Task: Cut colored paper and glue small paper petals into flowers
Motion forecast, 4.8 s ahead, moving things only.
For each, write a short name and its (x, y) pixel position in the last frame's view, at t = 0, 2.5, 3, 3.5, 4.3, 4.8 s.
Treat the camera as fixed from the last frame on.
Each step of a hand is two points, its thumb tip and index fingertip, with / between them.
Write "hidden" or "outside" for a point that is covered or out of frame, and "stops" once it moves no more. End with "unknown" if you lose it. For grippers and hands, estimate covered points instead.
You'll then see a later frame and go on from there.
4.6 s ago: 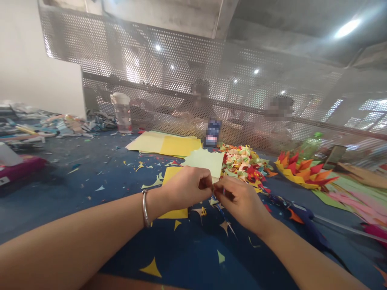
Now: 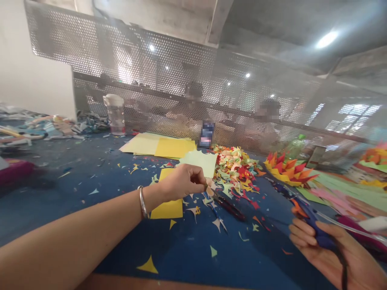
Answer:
small paper petal flower: (210, 189) (215, 196) (214, 197) (214, 195) (209, 183) (209, 184)
blue hot glue gun: (310, 220) hidden hidden (259, 217) (279, 206) (270, 206)
left hand: (204, 190)/(203, 188) (207, 199)/(209, 197) (207, 198)/(209, 197) (207, 196)/(208, 196) (201, 185)/(203, 183) (202, 184)/(202, 182)

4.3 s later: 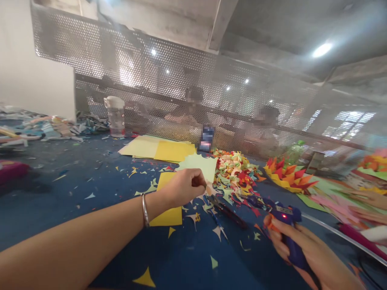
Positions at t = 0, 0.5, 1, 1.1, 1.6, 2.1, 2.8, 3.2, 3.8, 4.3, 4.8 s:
small paper petal flower: (210, 189) (210, 190) (208, 188) (207, 187) (204, 181) (205, 181) (207, 193) (208, 195) (209, 199) (211, 200) (211, 190)
blue hot glue gun: (285, 217) (278, 217) (272, 216) stops
tiny yellow paper piece: (197, 217) (197, 217) (197, 217) (197, 217) (197, 217) (197, 216) (212, 193) (213, 193) (213, 193) (212, 195) (212, 190)
left hand: (202, 190)/(203, 189) (202, 190)/(203, 188) (202, 186)/(203, 185) (201, 186)/(202, 185) (199, 182)/(199, 181) (199, 182)/(199, 181) (201, 192)/(204, 190) (204, 196)/(206, 193) (208, 200)/(208, 195) (208, 201)/(208, 197) (210, 192)/(205, 189)

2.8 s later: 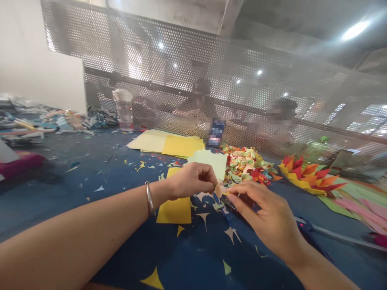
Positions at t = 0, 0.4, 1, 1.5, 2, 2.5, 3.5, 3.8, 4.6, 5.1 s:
small paper petal flower: (218, 191) (219, 194) (221, 198) (223, 199) (223, 189) stops
left hand: (212, 190)/(215, 188) (215, 195)/(217, 191) (220, 199)/(220, 194) (220, 201)/(220, 196) (222, 191)/(216, 186) (220, 190)/(219, 188) (218, 188)/(220, 189) (217, 189)/(219, 190) (216, 191)/(218, 192) (217, 190)/(216, 190)
right hand: (233, 197)/(228, 196) (236, 196)/(232, 195) (236, 198)/(230, 196) (234, 198)/(228, 195) (233, 197)/(230, 184) (233, 194)/(230, 190) (233, 192)/(230, 191) (232, 192)/(229, 194) (231, 193)/(231, 198) (231, 191)/(228, 192)

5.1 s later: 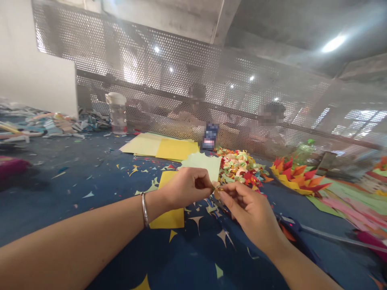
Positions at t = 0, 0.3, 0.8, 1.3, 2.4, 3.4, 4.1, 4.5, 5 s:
left hand: (210, 193)/(209, 193) (210, 192)/(208, 192) (208, 192)/(208, 192) (212, 188)/(211, 190) (215, 183)/(213, 177) (203, 192)/(204, 192) (207, 194)/(207, 193) (206, 194)/(208, 193) (207, 190)/(205, 190)

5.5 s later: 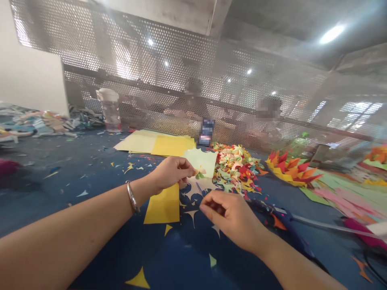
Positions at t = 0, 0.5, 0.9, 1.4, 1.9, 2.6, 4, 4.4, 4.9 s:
small paper petal flower: (200, 173) (199, 173) (201, 177) (210, 176) (239, 150) hidden hidden hidden hidden
left hand: (197, 172)/(192, 176) (196, 174)/(192, 176) (198, 177)/(195, 180) (208, 175)/(203, 177) (238, 157)/(235, 157) (242, 157)/(239, 155) (186, 161)/(177, 156) (187, 161)/(174, 153) (183, 160)/(178, 154)
right hand: (204, 207)/(205, 214) (201, 223)/(200, 229) (201, 226)/(200, 231) (201, 227)/(200, 230) (200, 226)/(200, 228) (201, 227)/(202, 227) (195, 226)/(199, 228) stops

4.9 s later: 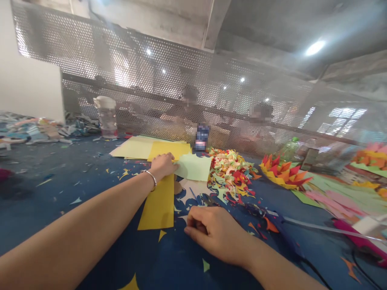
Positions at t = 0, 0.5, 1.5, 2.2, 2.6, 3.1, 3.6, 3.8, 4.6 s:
pale green paper sheet with scalloped cut edge: (193, 167) (190, 161) (198, 154) (199, 168) (197, 167) (194, 164) (198, 172) (196, 163) (205, 164)
left hand: (179, 165)/(173, 160) (176, 162)/(175, 162) (179, 157)/(178, 160) (186, 171)/(191, 169) (185, 166)/(187, 170) (181, 159)/(182, 157) (180, 160)/(181, 161) (178, 155)/(177, 158) (191, 176)/(193, 172)
right hand: (190, 231)/(192, 232) (190, 231)/(193, 233) (217, 176)/(215, 178) (214, 178)/(213, 185) (215, 176)/(216, 187) (211, 180)/(214, 193) (213, 179)/(220, 200) (212, 179)/(215, 193) (216, 177)/(228, 198)

